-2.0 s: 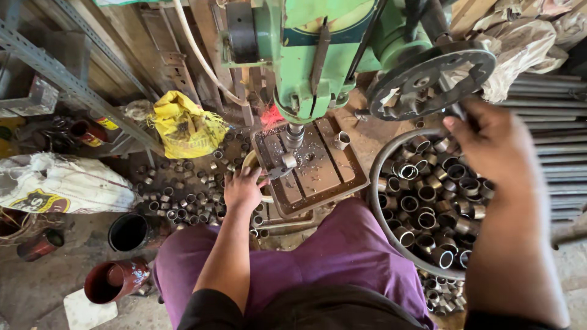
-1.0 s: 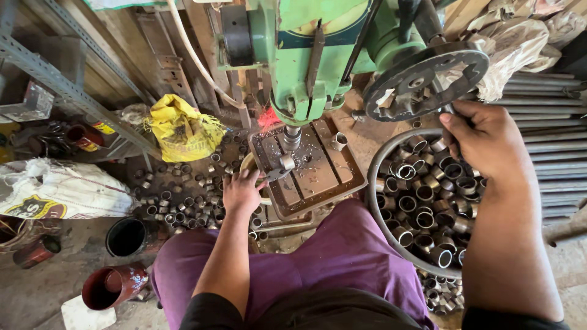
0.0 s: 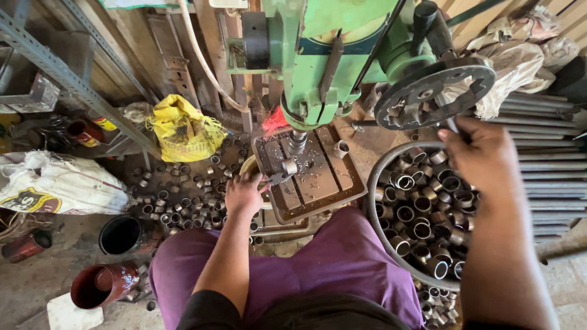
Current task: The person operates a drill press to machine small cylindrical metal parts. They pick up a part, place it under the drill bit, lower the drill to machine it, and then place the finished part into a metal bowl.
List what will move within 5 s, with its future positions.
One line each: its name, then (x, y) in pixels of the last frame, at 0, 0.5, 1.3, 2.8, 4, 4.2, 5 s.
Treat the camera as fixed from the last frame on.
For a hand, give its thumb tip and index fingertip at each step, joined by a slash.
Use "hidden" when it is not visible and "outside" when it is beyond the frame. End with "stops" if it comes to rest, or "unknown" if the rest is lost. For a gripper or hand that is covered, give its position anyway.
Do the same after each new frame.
drill press feed lever: (451, 123) (457, 119) (434, 121) (423, 120) (453, 121) (445, 122) (424, 117)
right hand: (440, 133)/(439, 127) (449, 132)/(446, 128) (423, 126)/(426, 118) (415, 124)/(412, 121) (434, 142)/(445, 100) (438, 127)/(437, 123) (417, 130)/(419, 116)

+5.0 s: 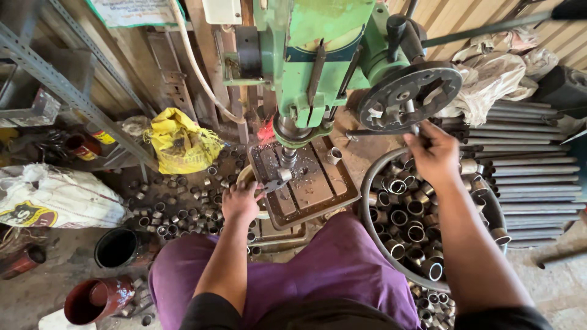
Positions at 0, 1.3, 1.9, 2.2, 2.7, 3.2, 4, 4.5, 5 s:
metal pliers: (271, 187) (199, 220) (249, 192) (322, 209) (315, 209) (273, 192) (273, 185) stops
drill press feed lever: (414, 124) (473, 118) (473, 118) (473, 118) (473, 118) (473, 118) (441, 123) (443, 123) (424, 126)
short metal sleeve: hidden (405, 235) (395, 208) (356, 202) (336, 200) (287, 179) (287, 173) stops
left hand: (264, 192)/(256, 186) (206, 217)/(184, 207) (236, 216)/(240, 203) (297, 221)/(303, 217) (298, 222)/(303, 214) (265, 198)/(260, 191) (267, 193)/(259, 188) stops
right hand: (407, 136)/(409, 123) (411, 231)/(403, 223) (397, 210)/(393, 203) (365, 207)/(359, 201) (345, 202)/(338, 194) (413, 188)/(416, 175) (439, 130)/(436, 125) (440, 129)/(436, 133) (417, 134)/(414, 135)

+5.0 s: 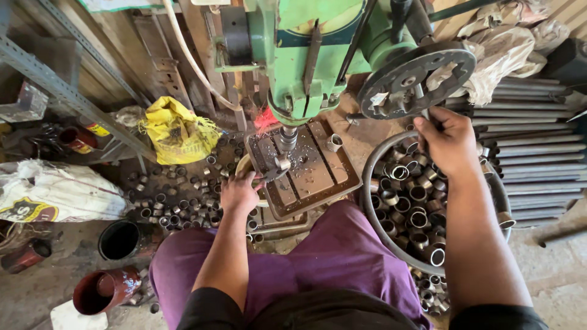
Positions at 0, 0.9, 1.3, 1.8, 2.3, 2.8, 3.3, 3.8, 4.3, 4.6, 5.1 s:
metal pliers: (269, 176) (272, 178) (272, 176) (273, 177) (271, 179) (271, 177) (269, 177) (270, 177) (269, 178) (269, 180) (210, 203)
drill press feed lever: (425, 112) (422, 111) (422, 109) (421, 109) (413, 122) (447, 120) (433, 116) (421, 113) (505, 96) stops
left hand: (264, 183)/(256, 178) (265, 185)/(258, 177) (266, 184)/(258, 180) (263, 185)/(258, 180) (266, 185)/(259, 181) (263, 185)/(256, 180) (262, 184)/(256, 179) (262, 186)/(255, 180) (263, 185)/(254, 180) (260, 187)/(251, 182) (212, 209)/(207, 198)
right hand: (417, 120)/(414, 121) (415, 116)/(413, 124) (412, 114)/(411, 123) (416, 111)/(409, 118) (437, 66)/(416, 59) (468, 33)/(455, 21) (420, 125)/(421, 122) (411, 122)/(410, 121) (508, 124)/outside (509, 131)/outside (402, 196)/(401, 175)

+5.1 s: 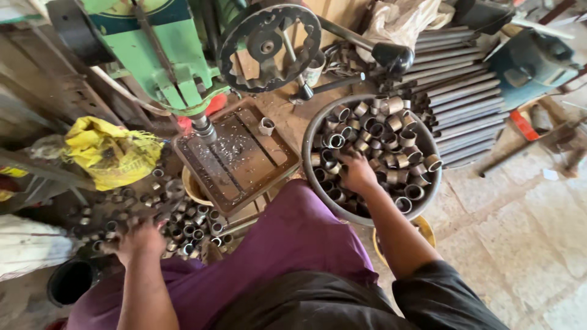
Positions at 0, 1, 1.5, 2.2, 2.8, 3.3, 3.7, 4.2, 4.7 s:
metal pliers: (154, 220) (259, 191) (255, 191) (259, 195) (253, 198) (218, 189) (212, 180) stops
drill press feed lever: (356, 39) (356, 39) (356, 39) (356, 39) (356, 39) (356, 39) (360, 58) (334, 72) (327, 82)
short metal sleeve: hidden (284, 178) (276, 181) (274, 174) (270, 175) (231, 173) (225, 164) stops
left hand: (157, 226)/(150, 216) (238, 212)/(243, 193) (236, 210)/(237, 195) (240, 230)/(246, 206) (240, 224)/(246, 210) (208, 199)/(201, 195) (203, 192)/(194, 188) stops
right hand: (341, 171)/(336, 152) (282, 175)/(285, 170) (280, 173)/(274, 168) (280, 182)/(285, 177) (276, 185)/(281, 178) (305, 151)/(307, 140) (389, 45)/(390, 29) (346, 87)/(345, 75) (333, 97)/(332, 77)

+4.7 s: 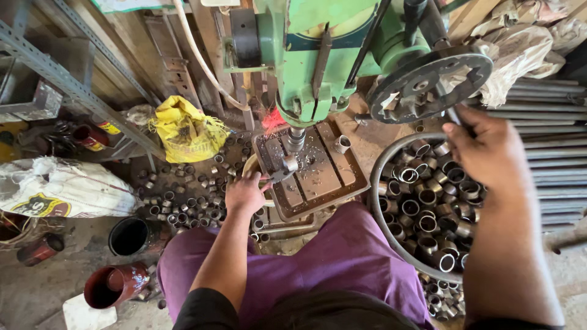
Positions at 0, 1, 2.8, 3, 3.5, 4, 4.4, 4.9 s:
drill press feed lever: (452, 114) (442, 116) (429, 123) (439, 119) (503, 113) (454, 119) (441, 110) (433, 115)
right hand: (444, 128)/(446, 107) (434, 129)/(431, 123) (483, 35)/(447, 18) outside (473, 96)/(459, 82) (445, 132)/(439, 119) (433, 124)/(434, 103) (425, 125)/(434, 106)

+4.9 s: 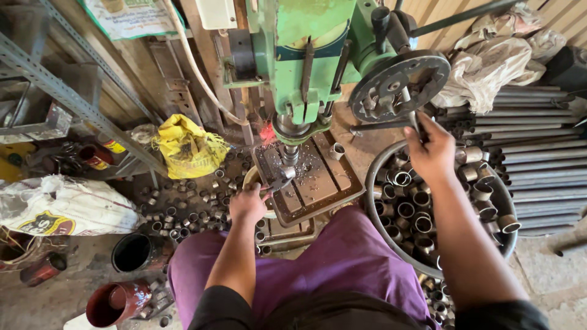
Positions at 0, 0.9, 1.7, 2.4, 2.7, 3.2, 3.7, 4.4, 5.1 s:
metal pliers: (275, 185) (252, 185) (263, 198) (328, 212) (323, 210) (276, 189) stops
drill press feed lever: (414, 119) (477, 106) (477, 106) (477, 106) (477, 106) (464, 104) (435, 114) (421, 118) (420, 116)
short metal sleeve: (289, 172) (264, 167) hidden hidden hidden hidden hidden hidden hidden
short metal sleeve: hidden hidden (422, 201) (355, 206) (344, 200) (289, 174) (292, 171) stops
left hand: (269, 193)/(260, 190) (242, 206)/(241, 195) (247, 222)/(248, 210) (312, 225)/(311, 216) (310, 222)/(303, 208) (267, 199)/(261, 187) (271, 193)/(264, 188) stops
right hand: (409, 129)/(416, 111) (449, 181)/(454, 176) (410, 206)/(420, 192) (361, 206)/(355, 204) (355, 204)/(356, 191) (451, 139)/(461, 123) (429, 122)/(429, 114) (416, 124)/(422, 117) (412, 129)/(409, 120)

